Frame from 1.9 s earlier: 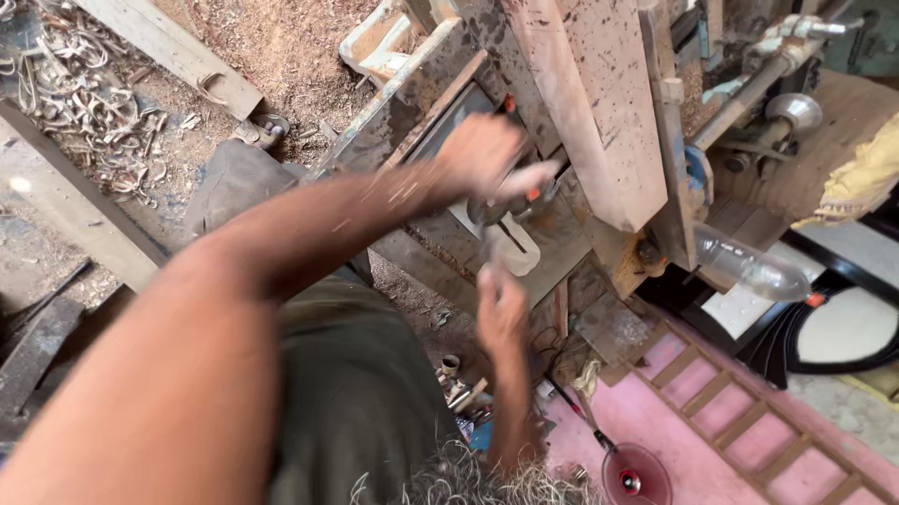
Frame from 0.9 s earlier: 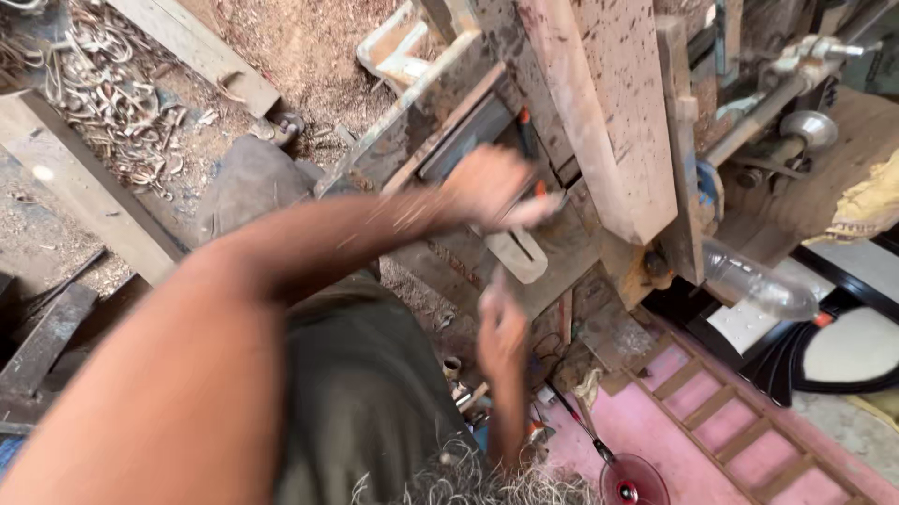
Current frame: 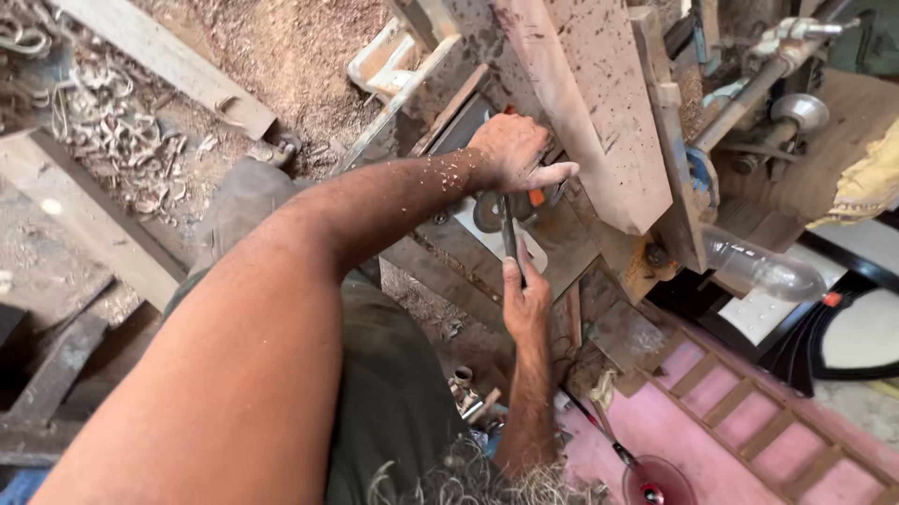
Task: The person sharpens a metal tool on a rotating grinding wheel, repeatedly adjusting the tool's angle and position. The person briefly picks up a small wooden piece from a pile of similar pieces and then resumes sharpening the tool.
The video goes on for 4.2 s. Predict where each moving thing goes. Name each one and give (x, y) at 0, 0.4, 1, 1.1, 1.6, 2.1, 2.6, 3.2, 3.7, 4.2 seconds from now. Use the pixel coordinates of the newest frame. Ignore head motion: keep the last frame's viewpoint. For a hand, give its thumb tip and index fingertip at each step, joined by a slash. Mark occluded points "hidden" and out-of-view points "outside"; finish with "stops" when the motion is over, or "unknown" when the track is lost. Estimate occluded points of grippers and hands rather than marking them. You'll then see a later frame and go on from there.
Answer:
long steel chisel: (508, 231) (499, 239) (474, 239) (447, 264) (444, 264) (444, 257) (447, 255) (455, 249) (452, 245) (484, 254)
left hand: (572, 173)/(513, 160) (557, 185)/(517, 173) (536, 189)/(501, 176) (514, 211)/(486, 195) (503, 208)/(465, 195) (506, 206)/(484, 182) (506, 204)/(479, 184) (520, 189)/(480, 178) (517, 186)/(483, 176) (441, 123)/(436, 135)
right hand: (506, 260)/(517, 239) (495, 258)/(517, 240) (459, 267)/(475, 245) (444, 278)/(460, 257) (445, 270)/(455, 251) (445, 268)/(457, 248) (447, 271)/(460, 248) (452, 261)/(462, 246) (448, 263)/(459, 251) (494, 284)/(469, 259)

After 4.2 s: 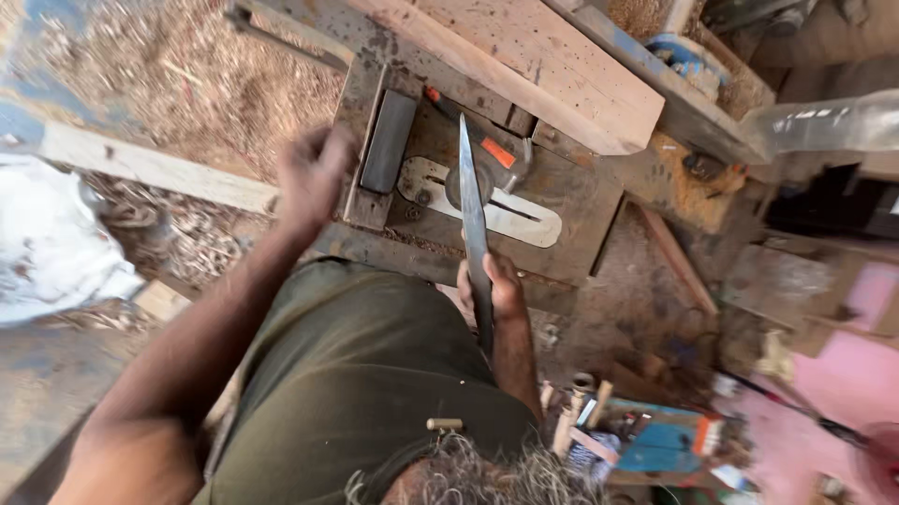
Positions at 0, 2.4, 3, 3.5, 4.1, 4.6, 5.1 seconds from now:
long steel chisel: (473, 231) (454, 266) (452, 277) (444, 262) (436, 285) (445, 282) (455, 286)
dark gray sharpening stone: (388, 142) (388, 142) (388, 142) (388, 142) (388, 142) (380, 100) (367, 164)
red-handled paintbrush: hidden hidden (346, 119) outside hidden hidden hidden
right hand: (490, 256)/(466, 243) (449, 296)/(442, 283) (447, 306)/(442, 288) (437, 297)/(432, 288) (423, 315)/(417, 313) (433, 313)/(438, 292) (443, 320)/(450, 298)

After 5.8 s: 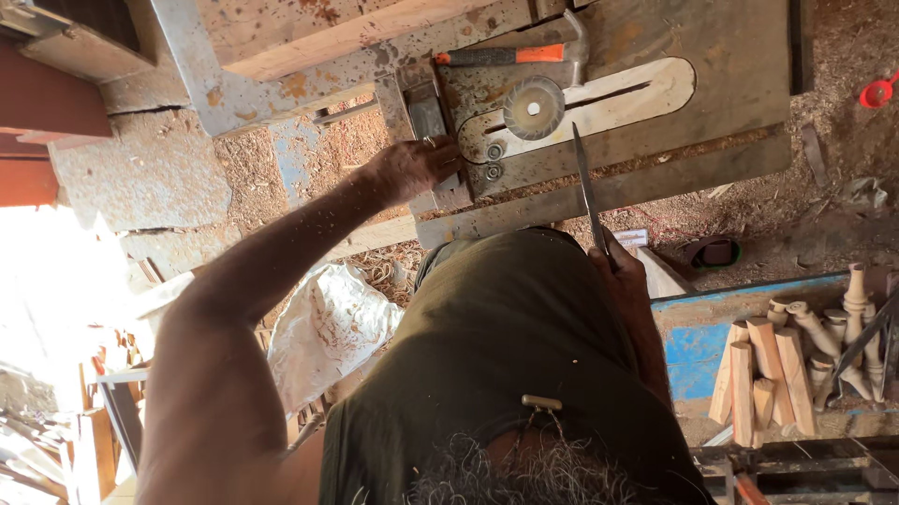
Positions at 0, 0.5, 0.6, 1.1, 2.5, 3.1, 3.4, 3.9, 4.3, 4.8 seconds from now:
long steel chisel: (591, 213) (584, 208) (579, 212) (543, 205) (533, 202) (524, 137) (526, 152) (525, 137) (541, 121) (549, 201)
left hand: (429, 161)/(458, 159) (421, 144)/(466, 129) (416, 150)/(448, 112) (556, 163)/(544, 136) (511, 152)/(503, 147) (490, 64)/(485, 78) (484, 80)/(485, 80) (479, 69)/(475, 71) (525, 51)/(502, 66) (501, 138)/(505, 142)
right hand: (592, 249)/(598, 224) (583, 250)/(601, 213) (582, 251)/(600, 212) (548, 228)/(547, 188) (569, 229)/(559, 190) (562, 174)/(548, 134) (569, 187)/(558, 151) (571, 167)/(556, 126) (565, 155)/(562, 126) (587, 203)/(591, 181)

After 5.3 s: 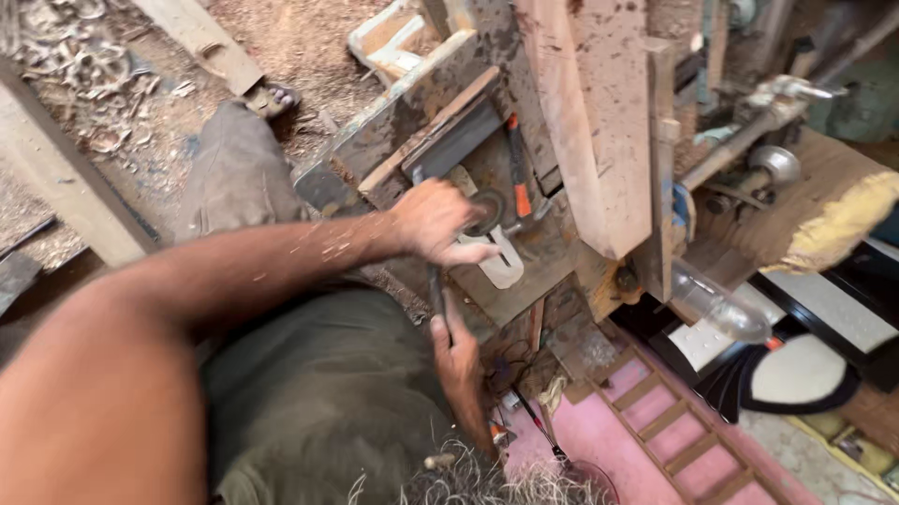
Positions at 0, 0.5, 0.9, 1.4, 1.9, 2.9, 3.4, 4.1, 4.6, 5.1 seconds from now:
long steel chisel: (435, 288) (447, 272) (488, 238) (511, 249) (462, 245) (418, 259) (421, 256) (476, 217) (581, 310) (447, 286)
left hand: (499, 242)/(464, 215) (518, 221)/(489, 195) (554, 191)/(535, 159) (521, 244)/(507, 225) (527, 213)/(516, 196) (488, 215)/(463, 194) (494, 214)/(478, 192) (554, 175)/(522, 152) (511, 301)/(519, 249) (483, 270)/(456, 244)
right hand: (444, 310)/(456, 287) (455, 299)/(462, 280) (474, 263)/(495, 239) (481, 270)/(496, 263) (447, 266)/(471, 242) (419, 263)/(435, 246) (418, 266)/(438, 246) (459, 241)/(480, 221) (554, 288)/(539, 276) (469, 318)/(491, 302)

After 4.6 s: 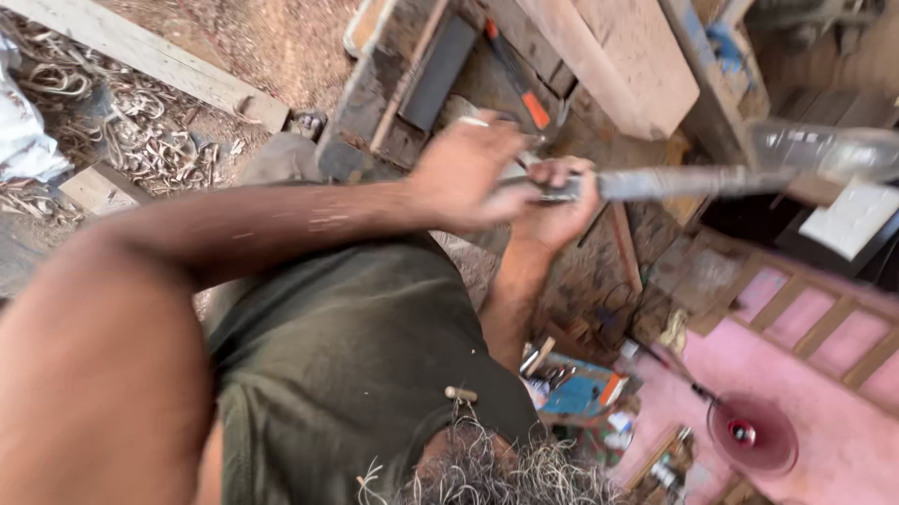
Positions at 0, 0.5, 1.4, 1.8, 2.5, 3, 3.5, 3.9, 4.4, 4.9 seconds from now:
long steel chisel: (618, 184) (485, 218) (478, 210) (507, 161) (471, 226) (472, 212) (483, 192) (461, 229) (467, 212) (472, 206)
left hand: (532, 194)/(525, 142) (514, 190)/(479, 174) (509, 161)/(495, 147) (558, 87)/(512, 89) (520, 148)/(496, 142) (521, 143)/(492, 129) (532, 119)/(486, 115) (501, 161)/(479, 147) (509, 142)/(499, 116) (521, 136)/(489, 124)
right hand: (590, 179)/(570, 172) (517, 242)/(536, 221) (484, 250)/(500, 213) (506, 210)/(519, 176) (483, 247)/(492, 213) (488, 237)/(501, 206) (492, 229)/(505, 193) (476, 253)/(486, 218) (482, 241)/(493, 205) (485, 233)/(495, 200)

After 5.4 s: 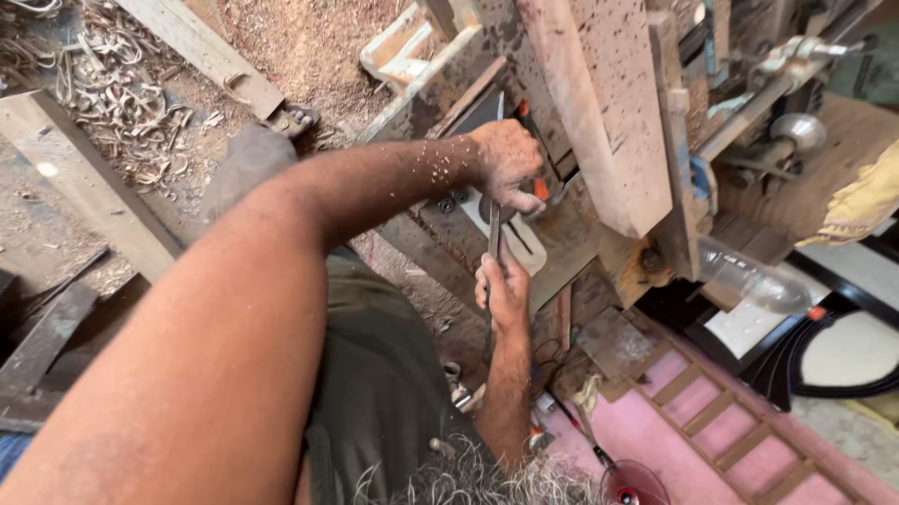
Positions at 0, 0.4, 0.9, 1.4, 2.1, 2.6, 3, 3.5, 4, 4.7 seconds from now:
long steel chisel: (494, 231) (490, 249) (478, 255) (469, 267) (490, 250) (500, 236) (477, 260) (484, 255) (471, 259) (497, 236)
left hand: (536, 210)/(506, 175) (550, 204)/(496, 193) (540, 215)/(491, 196) (532, 221)/(482, 207) (556, 206)/(502, 187) (563, 195)/(515, 175) (538, 215)/(486, 196) (547, 202)/(497, 190) (540, 214)/(491, 196) (566, 189)/(514, 174)
right hand: (486, 259)/(491, 231) (484, 285)/(490, 264) (470, 293)/(475, 278) (464, 299)/(477, 270) (487, 282)/(486, 270) (488, 270)/(484, 267) (476, 291)/(477, 279) (479, 281)/(485, 266) (469, 295)/(473, 279) (495, 272)/(499, 245)

